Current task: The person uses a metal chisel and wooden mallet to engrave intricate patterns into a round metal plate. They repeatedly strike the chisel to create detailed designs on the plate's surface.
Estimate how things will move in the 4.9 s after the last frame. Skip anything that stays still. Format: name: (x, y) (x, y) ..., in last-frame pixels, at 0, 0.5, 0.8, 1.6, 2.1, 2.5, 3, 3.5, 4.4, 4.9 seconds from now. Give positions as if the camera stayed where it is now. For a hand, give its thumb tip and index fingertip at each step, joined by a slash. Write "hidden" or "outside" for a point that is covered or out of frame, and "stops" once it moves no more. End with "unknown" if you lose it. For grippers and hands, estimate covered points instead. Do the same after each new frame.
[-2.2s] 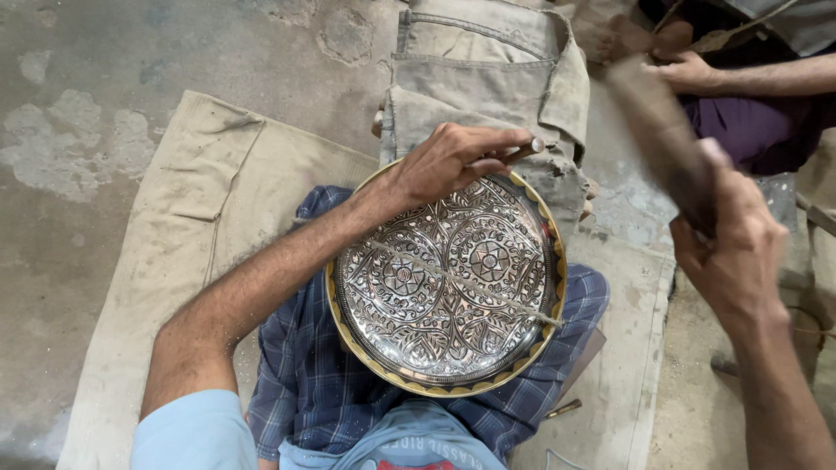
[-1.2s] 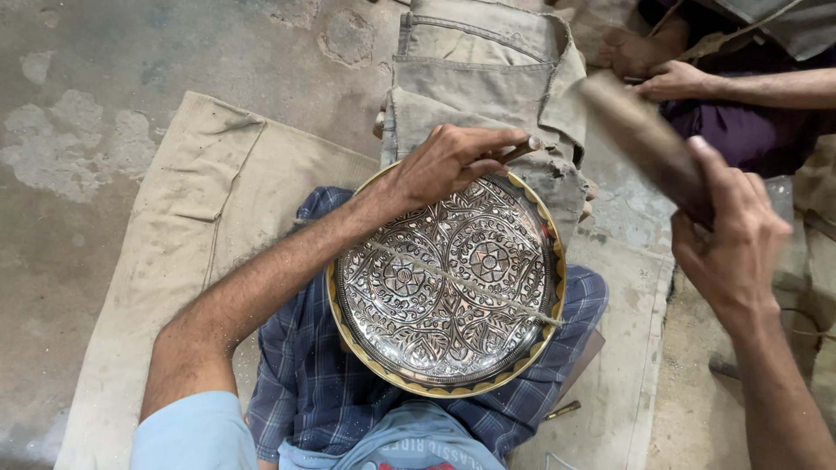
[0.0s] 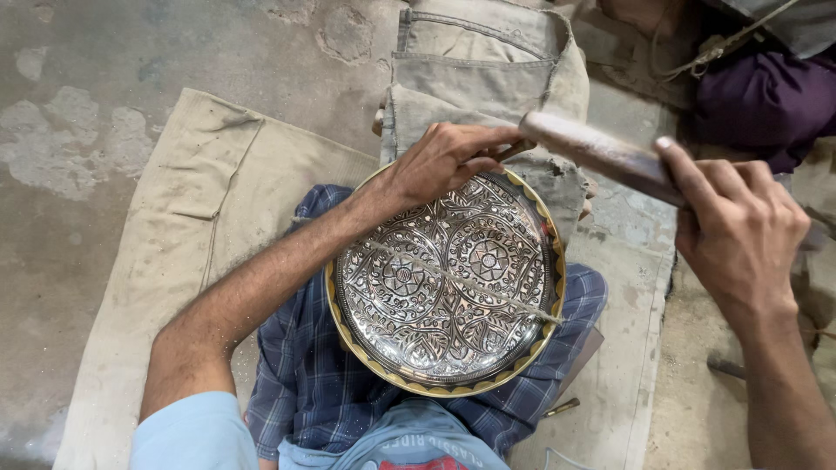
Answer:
round engraved metal plate: (445, 275) (445, 275) (445, 275) (445, 275) (445, 275) (452, 280) (449, 275) (452, 283) (471, 247) (465, 248)
wooden stick mallet: (647, 170) (686, 132) (668, 135) (643, 181) (635, 253) (598, 237) (596, 232) (592, 239) (623, 276) (714, 262)
slim metal chisel: (511, 151) (512, 153) (506, 146) (498, 137) (274, 207) (286, 214) (282, 145) (254, 311) (331, 222) (461, 94)
twine cord: (457, 278) (457, 278) (457, 278) (457, 278) (443, 275) (437, 264) (441, 222) (417, 341) stops
left hand: (499, 167)/(524, 135) (498, 171)/(520, 139) (495, 165)/(516, 131) (495, 141)/(512, 122) (298, 211)/(304, 195) (301, 209)/(302, 200) (315, 138)/(312, 130) (293, 325)/(320, 287) (370, 213)/(376, 191) (478, 114)/(483, 111)
right hand: (690, 194)/(670, 149) (684, 198)/(721, 125) (692, 201)/(700, 152) (696, 215)/(668, 173) (605, 287)/(615, 272) (574, 279)/(584, 241) (571, 278)/(580, 235) (567, 282)/(576, 245) (576, 313)/(596, 286) (649, 299)/(669, 281)

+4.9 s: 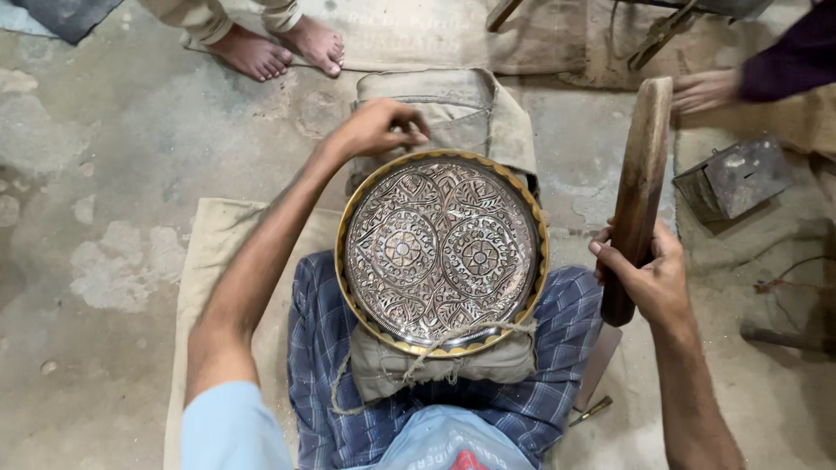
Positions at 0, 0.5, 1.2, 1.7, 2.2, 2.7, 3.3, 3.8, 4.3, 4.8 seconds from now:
wooden stick mallet: (637, 201) (628, 222) (622, 233) (614, 233) (612, 208) (549, 158) (581, 270) (566, 268) (620, 168) (577, 183)
slim metal chisel: (402, 129) hidden hidden hidden (397, 93) (431, 228) (345, 386) (380, 406) (262, 286) (327, 251)
twine cord: (428, 347) (428, 347) (428, 347) (428, 347) (428, 347) (428, 347) (428, 347) (426, 368) (427, 243) (432, 256)
left hand: (420, 141)/(425, 137) (454, 155)/(461, 159) (438, 162)/(458, 145) (456, 158)/(475, 147) (421, 93)/(431, 90) (411, 186)/(456, 188) (368, 386)/(362, 379) (394, 418)/(371, 385) (275, 274)/(279, 270) (341, 244)/(341, 257)
right hand: (597, 247)/(610, 228) (594, 260)/(605, 239) (592, 269)/(602, 250) (586, 272)/(598, 254) (578, 265)/(599, 228) (533, 238)/(570, 162) (558, 334)/(566, 301) (544, 331)/(549, 296) (561, 231)/(578, 212) (542, 241)/(559, 216)

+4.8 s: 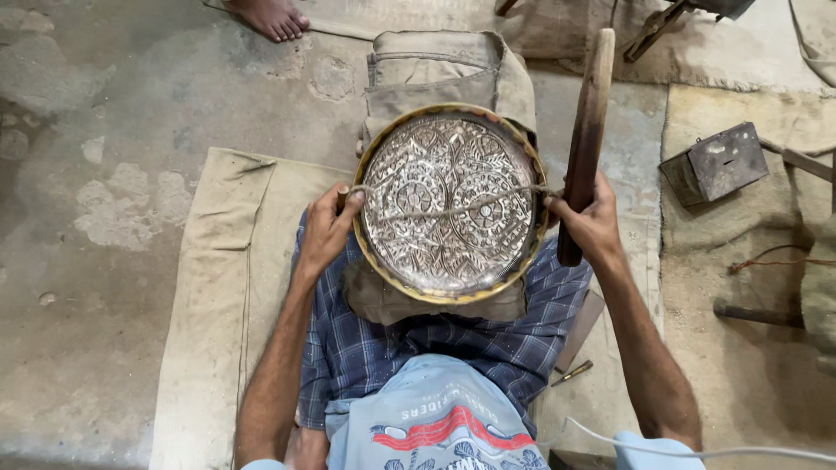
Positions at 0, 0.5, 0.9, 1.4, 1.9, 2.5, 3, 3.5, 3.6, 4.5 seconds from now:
round engraved metal plate: (451, 204) (446, 209) (447, 214) (445, 218) (454, 226) stops
wooden stick mallet: (587, 146) (581, 153) (582, 160) (588, 180) (546, 282) (552, 303) stops
slim metal chisel: (342, 197) (302, 197) (302, 193) (293, 238) (430, 89) (453, 115) (449, 113) (450, 114) (450, 115) (441, 117)
twine cord: (441, 213) (442, 215) (443, 200) (444, 204) (464, 213) stops
left hand: (357, 190)/(354, 206) (332, 200)/(330, 201) (296, 194)/(312, 176) (295, 229)/(296, 216) (432, 105)/(437, 96) (450, 120)/(457, 118) (447, 118)/(455, 116) (443, 122)/(451, 111) (444, 123)/(451, 109) (434, 122)/(441, 113)
right hand: (551, 200)/(568, 177) (553, 204)/(563, 183) (551, 211)/(557, 192) (553, 224)/(564, 204) (544, 298)/(560, 281) (553, 356)/(602, 348) (566, 367)/(577, 344) (556, 361)/(562, 344) (566, 358)/(556, 343) (539, 363)/(544, 347)

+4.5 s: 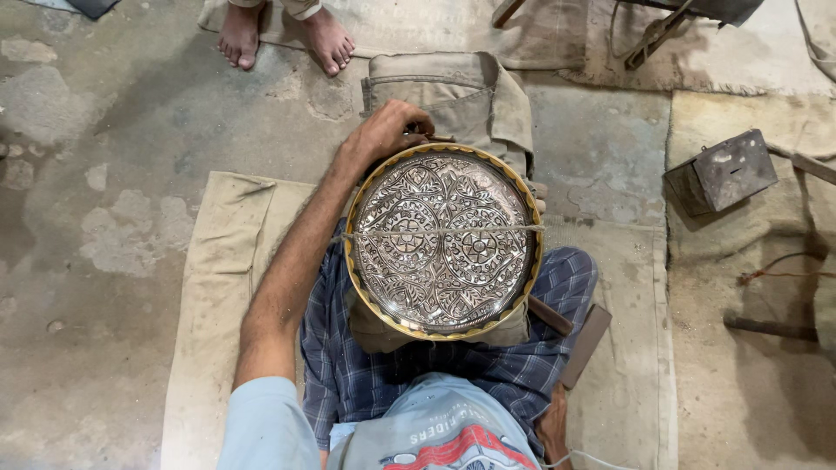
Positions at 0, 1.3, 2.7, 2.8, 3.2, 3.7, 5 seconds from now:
round engraved metal plate: (444, 242) (444, 242) (444, 242) (444, 242) (444, 242) (446, 234) (438, 217)
twine cord: (443, 231) (443, 231) (443, 231) (443, 231) (443, 231) (443, 231) (441, 179)
thick brass-handled chisel: hidden (562, 112) (452, 247) (448, 243) (312, 223) (339, 222) (327, 175)
bunch of small dark chisels: hidden (567, 129) (601, 361) (599, 361) (594, 383) stops
left hand: (425, 141)/(431, 132) (503, 114)/(510, 104) (455, 266)/(461, 231) (453, 263)/(454, 231) (335, 214)/(336, 210) (353, 207)/(349, 222) (349, 167)/(348, 167)
right hand: (537, 378)/(543, 361) (634, 92)/(551, 89) (595, 354)/(606, 337) (589, 366)/(605, 341) (592, 261)/(592, 235) (520, 247)/(521, 225) (551, 198)/(550, 202)

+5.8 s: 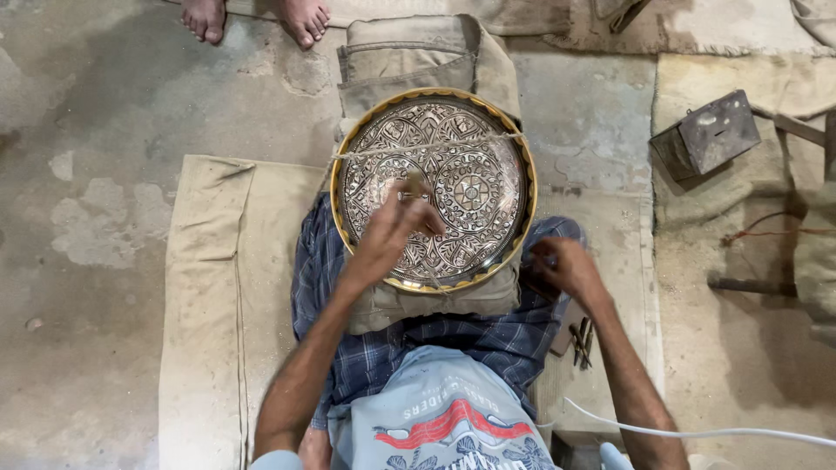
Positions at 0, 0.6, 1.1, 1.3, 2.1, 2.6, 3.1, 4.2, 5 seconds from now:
wooden stick mallet: (538, 272) (550, 269) (655, 224) (665, 218) (638, 228) (668, 230) (644, 230) (649, 223) (629, 211)
thick brass-handled chisel: (417, 193) (530, 199) (539, 219) (537, 215) (535, 228) (536, 230) (534, 231) (538, 228) (533, 216)
left hand: (419, 200)/(432, 191) (523, 228)/(530, 182) (526, 241)/(546, 207) (526, 240)/(546, 205) (522, 244)/(545, 218) (521, 246)/(545, 219) (519, 246)/(542, 223) (519, 244)/(543, 216) (518, 239)/(536, 205)
right hand: (538, 261)/(538, 247) (560, 284)/(559, 277) (659, 277)/(686, 234) (678, 276)/(699, 220) (685, 273)/(679, 219) (707, 273)/(718, 223) (711, 283)/(705, 230) (687, 272)/(687, 217) (673, 259)/(671, 200)

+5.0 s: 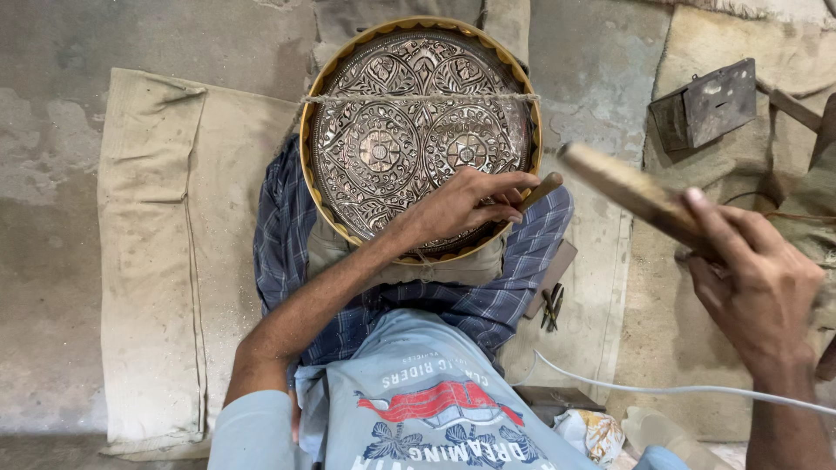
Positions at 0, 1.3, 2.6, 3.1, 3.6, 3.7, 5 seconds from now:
wooden stick mallet: (650, 205) (631, 154) (614, 134) (613, 126) (625, 96) (614, 153) (656, 205)
thick brass-handled chisel: (537, 195) (512, 170) (495, 167) (493, 167) (496, 169) (497, 174) (522, 202)
left hand: (516, 218)/(543, 182) (505, 202)/(506, 156) (497, 203)/(488, 159) (498, 203)/(490, 164) (497, 206)/(491, 164) (498, 207)/(492, 163) (503, 227)/(528, 191)
right hand: (676, 256)/(694, 195) (692, 206)/(664, 140) (684, 156)/(653, 104) (680, 169)/(642, 100) (681, 168)/(643, 99) (689, 186)/(640, 120) (681, 243)/(699, 189)

